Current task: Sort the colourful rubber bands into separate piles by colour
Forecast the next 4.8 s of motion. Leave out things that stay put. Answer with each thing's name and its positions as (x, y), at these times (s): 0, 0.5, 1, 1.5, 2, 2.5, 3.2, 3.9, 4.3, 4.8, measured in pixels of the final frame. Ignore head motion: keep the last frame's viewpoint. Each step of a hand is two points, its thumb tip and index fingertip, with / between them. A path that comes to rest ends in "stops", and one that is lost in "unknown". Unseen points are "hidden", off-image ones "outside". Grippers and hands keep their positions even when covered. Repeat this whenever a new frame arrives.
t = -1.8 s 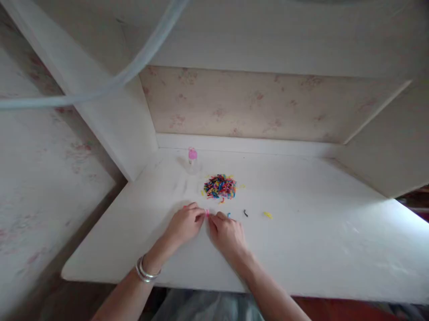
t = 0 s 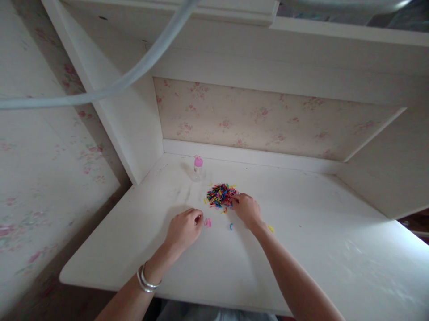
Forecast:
black rubber band: hidden hidden hidden (225, 205) (210, 217) (213, 219) (246, 227) stops
left hand: (201, 217)/(203, 220) (201, 217)/(203, 221) (201, 218)/(202, 221) (206, 215)/(207, 215) (206, 215)/(208, 216) (206, 214)/(208, 214) (208, 216)/(209, 218) (208, 213)/(211, 216) (204, 212)/(206, 214) (205, 217)/(207, 218)
right hand: (233, 198)/(232, 201) (233, 200)/(232, 201) (235, 198)/(234, 200) (230, 202)/(227, 205) (217, 218)/(214, 224) (220, 222)/(217, 230) (257, 225)/(255, 236) (211, 215)/(207, 225) (221, 218)/(217, 224) (223, 222)/(224, 234)

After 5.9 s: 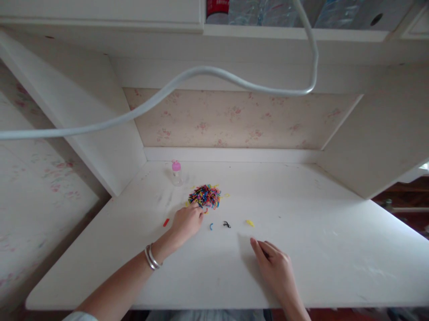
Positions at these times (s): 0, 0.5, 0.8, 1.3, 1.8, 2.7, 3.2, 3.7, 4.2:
yellow rubber band: hidden hidden (220, 211) (245, 220) (246, 222) hidden hidden hidden hidden
yellow rubber band: (226, 195) (226, 195) (226, 195) (226, 195) (226, 195) (226, 195) (229, 195) (246, 222) (245, 224)
left hand: (201, 213)/(201, 218) (198, 210)/(198, 214) (216, 211)/(216, 213) (244, 216)/(242, 220) (173, 205)/(176, 204) (134, 234)/(137, 232) (137, 235)/(139, 233) (139, 235)/(142, 234) (142, 235)/(145, 234)
right hand: (253, 241)/(251, 253) (252, 242)/(251, 255) (252, 241)/(251, 253) (253, 242)/(252, 256) (248, 228)/(253, 219) (236, 202)/(236, 202) (232, 195)/(231, 198) (252, 221)/(252, 226) (259, 228)/(255, 234)

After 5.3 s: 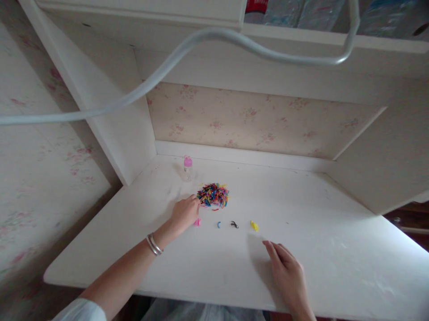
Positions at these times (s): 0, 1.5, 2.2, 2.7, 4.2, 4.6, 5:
red rubber band: (216, 210) (210, 207) (172, 217) (175, 215) stops
yellow rubber band: (194, 200) (194, 200) (194, 200) (194, 200) (195, 201) (194, 199) (219, 210)
left hand: (199, 205)/(198, 208) (168, 217)/(171, 222) (169, 219)/(171, 221) (170, 217)/(172, 219) (167, 207)/(167, 216) (167, 209)/(168, 216) (170, 210)/(171, 216)
right hand: (266, 244)/(268, 259) (214, 209)/(214, 212) (179, 218)/(175, 220) (232, 240)/(228, 239) (198, 203)/(198, 206) (199, 203)/(197, 206) (251, 222)/(247, 221)

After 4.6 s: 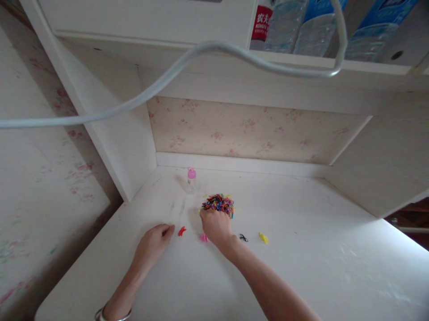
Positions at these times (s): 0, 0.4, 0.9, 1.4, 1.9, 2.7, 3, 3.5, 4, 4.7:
yellow rubber band: (200, 212) (229, 223) (266, 238) (266, 238) hidden hidden hidden hidden hidden hidden
red rubber band: hidden hidden hidden hidden (220, 213) (185, 230) stops
left hand: (174, 226)/(174, 233) (178, 226)/(177, 233) (219, 233)/(218, 238) (233, 220)/(231, 220) (221, 212)/(220, 215) (182, 229)/(184, 233) (177, 224)/(178, 225) (178, 226)/(180, 227) stops
right hand: (207, 217)/(204, 220) (262, 235)/(257, 233) (274, 243)/(269, 240) (281, 243)/(275, 243) (281, 244)/(274, 244) (248, 229)/(243, 231) (222, 224)/(220, 222) (222, 217)/(220, 221) (231, 212)/(228, 217) (233, 215)/(230, 218)

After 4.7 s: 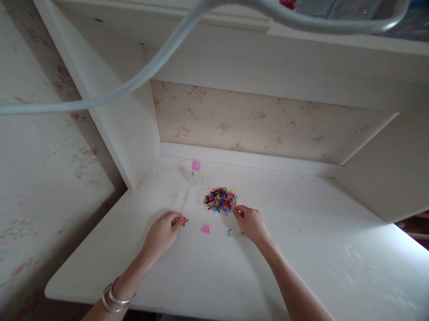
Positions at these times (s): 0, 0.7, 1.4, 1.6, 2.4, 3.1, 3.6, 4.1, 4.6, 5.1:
blue rubber band: (228, 212) (230, 232) stops
blue rubber band: hidden hidden (229, 212) (231, 212) (228, 234) stops
pink rubber band: hidden hidden hidden hidden hidden hidden hidden hidden (213, 204) (210, 229)
left hand: (181, 218)/(183, 220) (182, 217)/(183, 218) (221, 221)/(220, 225) (230, 216)/(229, 217) (225, 232)/(222, 240) (225, 234)/(225, 239) (220, 232)/(224, 237) (218, 213)/(215, 216) (213, 204)/(213, 208) (208, 227)/(211, 233)
right hand: (236, 209)/(234, 212) (233, 237)/(231, 243) (251, 251)/(245, 257) (250, 250)/(244, 257) (239, 249)/(232, 242) (232, 239)/(229, 241) (233, 238)/(229, 241) (242, 244)/(236, 248) stops

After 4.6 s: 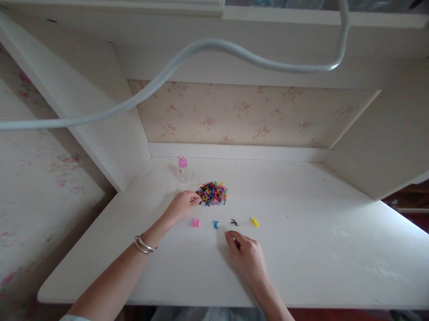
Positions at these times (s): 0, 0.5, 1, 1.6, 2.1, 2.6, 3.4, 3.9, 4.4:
pink rubber band: (200, 199) (197, 223) (195, 224) (192, 224) hidden hidden hidden hidden hidden
blue rubber band: hidden hidden hidden hidden (214, 203) (220, 224) stops
red rubber band: hidden hidden hidden hidden hidden hidden (207, 203) (175, 207) (175, 215)
left hand: (199, 199)/(200, 203) (194, 221)/(198, 226) (196, 225)/(198, 228) (179, 213)/(181, 214) (174, 210)/(177, 210) (179, 212)/(181, 213) (207, 205)/(207, 208) (172, 208)/(174, 211) (174, 211)/(173, 218)
right hand: (230, 233)/(225, 238) (229, 234)/(224, 239) (226, 235)/(223, 239) (211, 208)/(211, 206) (212, 203)/(213, 207) (225, 224)/(224, 230) (234, 216)/(231, 224) (232, 200)/(229, 201) (227, 200)/(224, 200)

